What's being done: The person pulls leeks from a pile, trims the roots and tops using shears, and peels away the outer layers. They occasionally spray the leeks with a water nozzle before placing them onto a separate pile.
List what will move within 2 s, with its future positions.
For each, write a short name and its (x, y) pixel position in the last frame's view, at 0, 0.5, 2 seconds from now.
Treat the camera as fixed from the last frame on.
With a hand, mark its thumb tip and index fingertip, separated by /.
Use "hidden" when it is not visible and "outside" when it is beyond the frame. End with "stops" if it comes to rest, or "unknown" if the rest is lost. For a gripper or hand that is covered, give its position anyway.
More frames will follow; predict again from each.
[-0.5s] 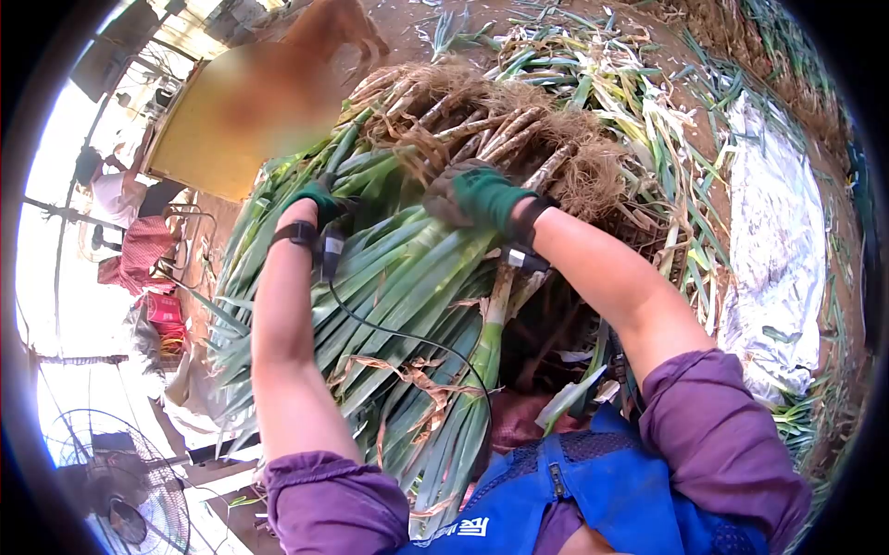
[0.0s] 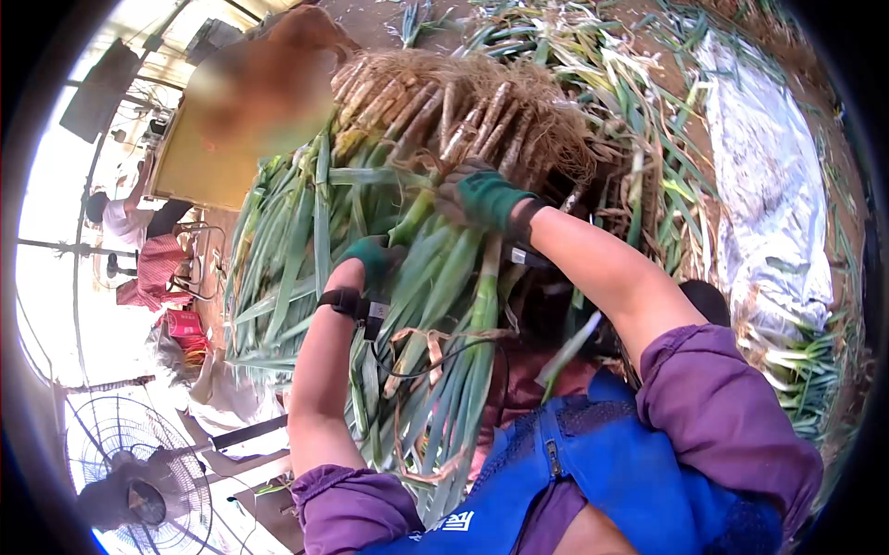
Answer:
long green leek: (406, 229) (468, 272) (566, 328)
metal shears: hidden (606, 279) (619, 382)
left hand: (406, 249)/(395, 248) (513, 291)/(478, 253) (563, 327)/(548, 332)
right hand: (441, 208)/(441, 192) (605, 325)/(618, 282) (629, 426)/(635, 394)

